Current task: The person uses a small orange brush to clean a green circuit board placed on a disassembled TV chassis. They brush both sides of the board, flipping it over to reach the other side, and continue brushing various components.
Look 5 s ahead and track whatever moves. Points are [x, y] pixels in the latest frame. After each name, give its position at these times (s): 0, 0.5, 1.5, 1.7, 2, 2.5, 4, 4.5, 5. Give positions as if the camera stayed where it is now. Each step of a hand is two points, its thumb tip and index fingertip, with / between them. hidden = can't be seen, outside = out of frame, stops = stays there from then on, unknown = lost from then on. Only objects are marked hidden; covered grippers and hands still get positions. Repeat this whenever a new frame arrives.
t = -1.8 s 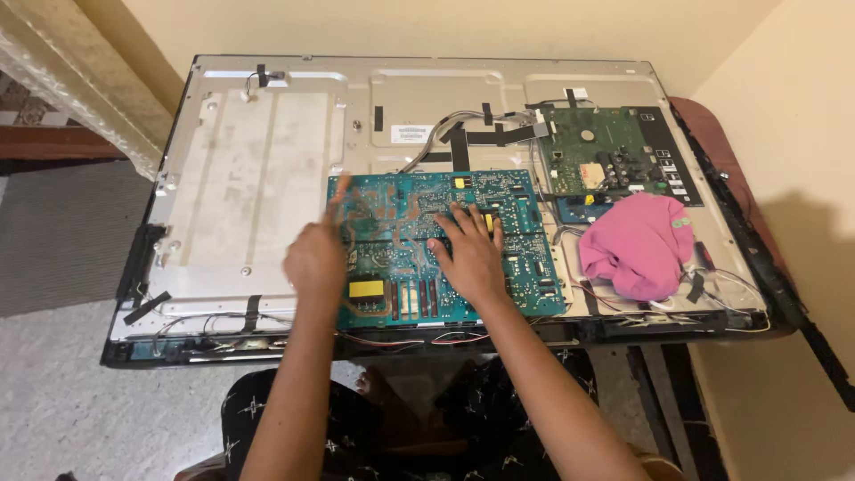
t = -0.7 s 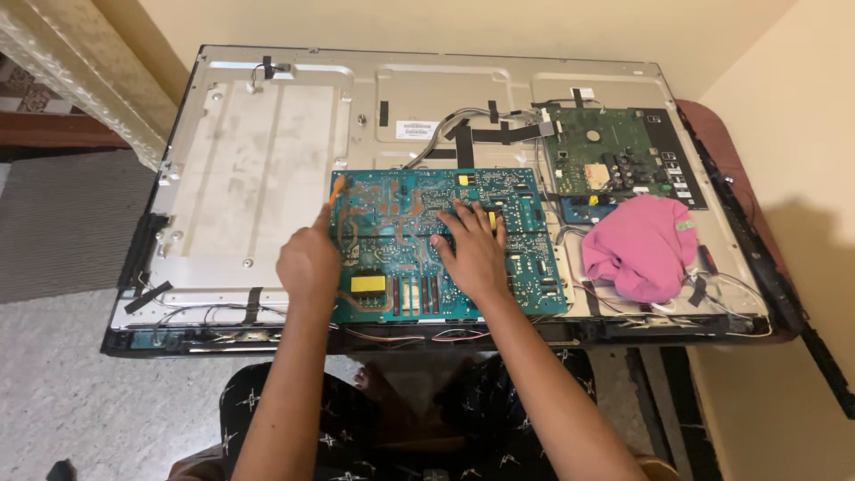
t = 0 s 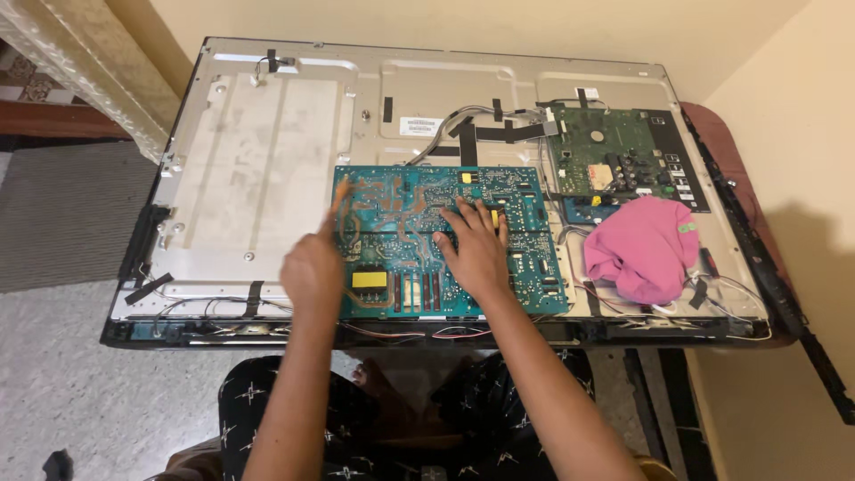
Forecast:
small orange brush: [335, 207] [343, 219] [398, 231] [382, 228] [342, 227] [340, 235] [342, 271] [336, 283] [372, 305]
left hand: [322, 239]/[330, 215] [333, 251]/[340, 217] [381, 261]/[389, 234] [366, 259]/[376, 230] [334, 260]/[341, 229] [331, 263]/[331, 242] [327, 307]/[333, 278] [315, 328]/[323, 295] [345, 340]/[355, 314]

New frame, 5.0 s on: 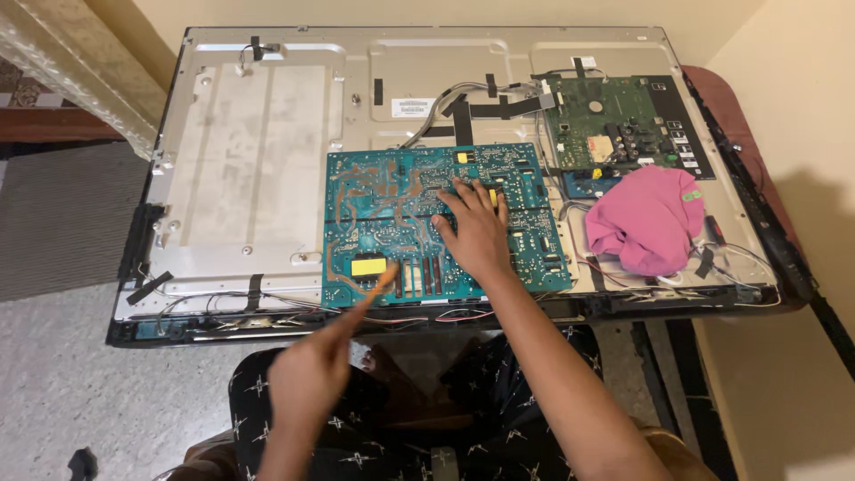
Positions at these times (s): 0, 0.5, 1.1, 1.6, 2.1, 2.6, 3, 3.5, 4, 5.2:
small orange brush: [371, 294] [320, 309] [328, 302] [331, 291] [339, 247] [379, 236] [387, 281] [370, 297] [388, 270] [567, 179]
left hand: [347, 330]/[355, 304] [299, 349]/[306, 319] [312, 345]/[317, 313] [314, 331]/[318, 305] [336, 282]/[330, 255] [386, 267]/[378, 240] [312, 254]/[315, 239] [306, 247]/[319, 242] [306, 248]/[319, 243] [329, 223]/[317, 216]
right hand: [435, 219]/[442, 193] [435, 218]/[441, 194] [435, 219]/[442, 193] [437, 218]/[443, 192] [426, 224]/[432, 190] [413, 273]/[394, 229] [418, 296]/[402, 280] [406, 306]/[391, 286] [417, 295]/[403, 277] [555, 199]/[573, 206]

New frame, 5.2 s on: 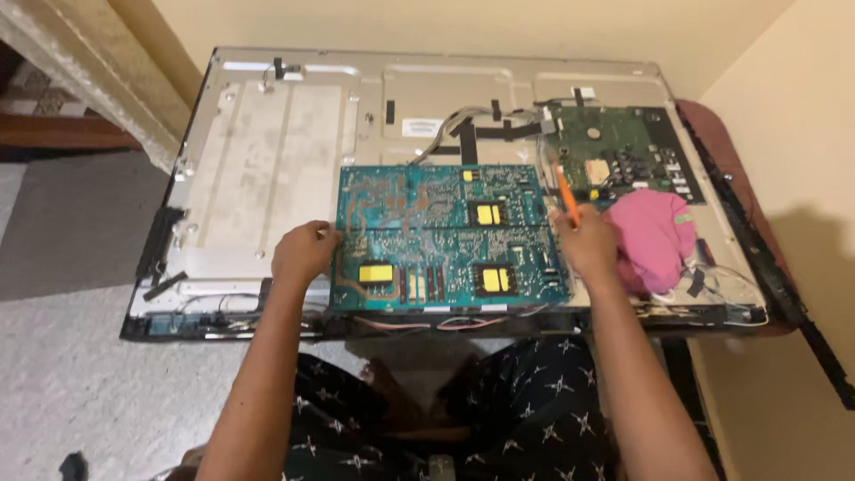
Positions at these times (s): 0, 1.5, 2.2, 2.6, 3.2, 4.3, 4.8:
small orange brush: [568, 196] [608, 224] [579, 219] [571, 224] [476, 277] [433, 249] [385, 251]
left hand: [338, 231]/[327, 225] [326, 232]/[325, 227] [338, 248]/[325, 235] [350, 252]/[332, 237] [358, 253]/[337, 228] [339, 259]/[335, 230] [331, 264]/[328, 224]
right hand: [556, 215]/[573, 222] [566, 246]/[578, 246] [567, 259]/[572, 257] [560, 254]/[568, 254] [503, 300]/[486, 282] [465, 249]/[448, 247] [410, 251]/[399, 248]

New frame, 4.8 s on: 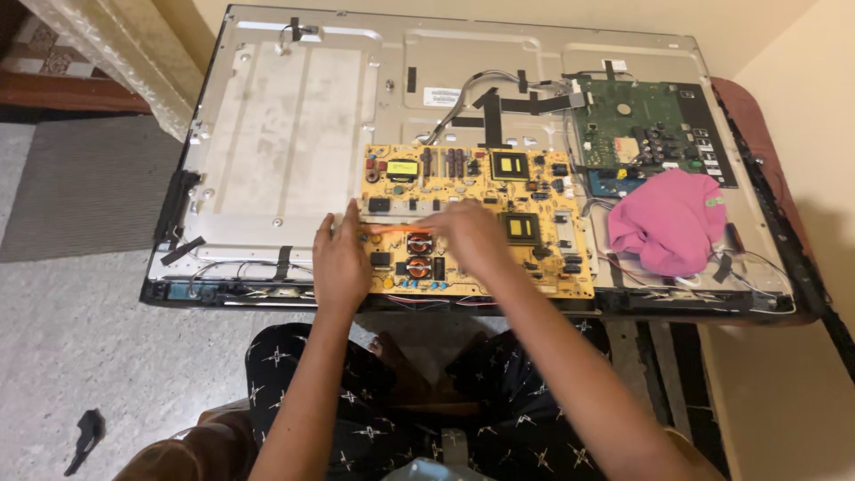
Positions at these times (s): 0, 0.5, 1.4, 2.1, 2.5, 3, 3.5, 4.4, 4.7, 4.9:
small orange brush: [407, 230] [450, 239] [445, 274] [422, 254] [438, 268] [438, 273] [451, 277] [434, 253] [446, 279] [444, 258]
right hand: [433, 231]/[421, 227] [481, 256]/[463, 243] [462, 306]/[457, 281] [442, 283]/[434, 261] [460, 305]/[450, 276] [460, 307]/[450, 283] [471, 312]/[463, 288] [455, 281]/[447, 259] [475, 311]/[459, 286] [468, 281]/[455, 262]

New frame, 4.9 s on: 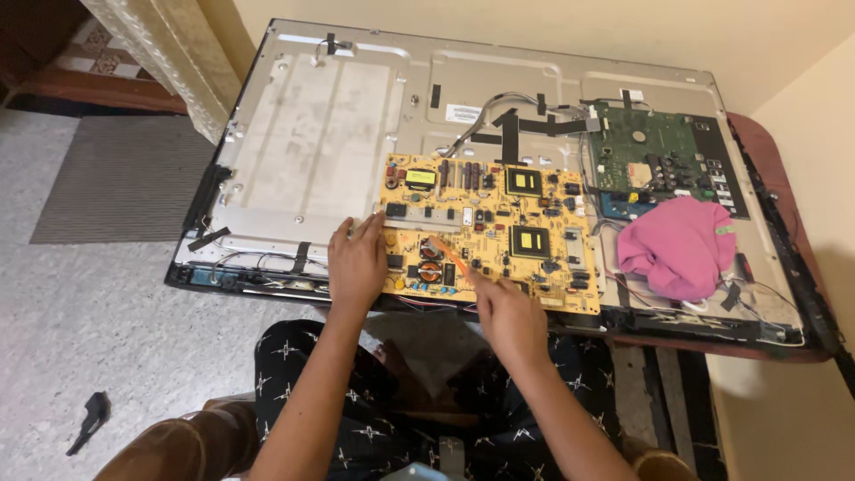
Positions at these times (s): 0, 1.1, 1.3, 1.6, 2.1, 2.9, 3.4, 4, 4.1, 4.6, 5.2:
small orange brush: [458, 263] [426, 259] [420, 255] [423, 252] [422, 255] [431, 270] [437, 277] [451, 291] [454, 291] [485, 290] [485, 293]
left hand: [380, 235]/[379, 212] [373, 234]/[374, 215] [367, 237]/[375, 217] [368, 242]/[378, 217] [366, 239]/[379, 220] [373, 231]/[377, 221] [367, 224]/[373, 220] [365, 223]/[382, 231] [368, 222]/[383, 231] [385, 239]/[385, 233] [401, 243]/[382, 238]
right hand: [480, 287]/[469, 268] [455, 274]/[435, 260] [447, 263]/[434, 257] [443, 258]/[431, 253] [445, 266]/[431, 259] [461, 281]/[442, 273] [470, 287]/[452, 277] [478, 298]/[464, 289] [488, 301]/[469, 291] [515, 302]/[495, 289] [512, 306]/[495, 291]

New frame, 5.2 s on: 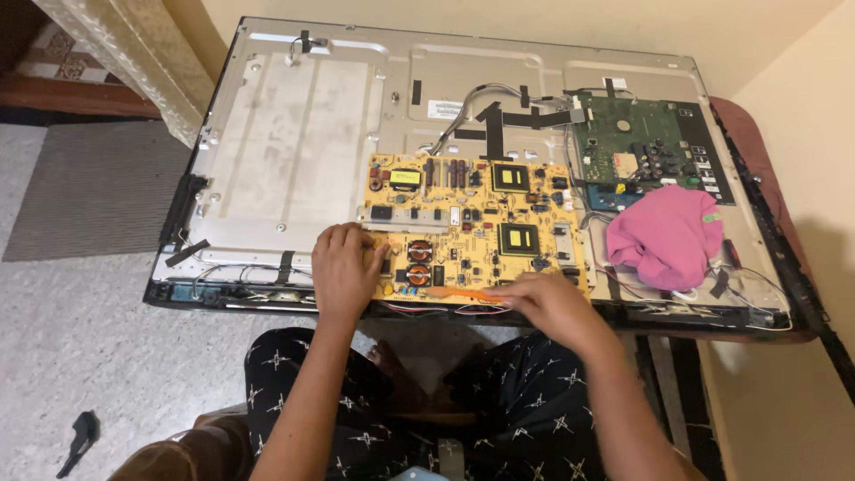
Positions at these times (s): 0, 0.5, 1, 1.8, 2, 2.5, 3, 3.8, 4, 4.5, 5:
small orange brush: [473, 294] [511, 295] [465, 288] [447, 246] [437, 286] [435, 266] [455, 239] [474, 282] [481, 269] [501, 289] [507, 277]
left hand: [385, 246]/[366, 242] [381, 244]/[369, 224] stops
right hand: [501, 305]/[483, 291] [540, 305]/[521, 291] [498, 309]/[480, 291] [477, 264]/[459, 247] [468, 306]/[449, 290] [463, 290]/[447, 269] [482, 259]/[469, 243] [498, 309]/[489, 288] [509, 288]/[491, 271] [523, 298]/[504, 284] [532, 287]/[515, 272]

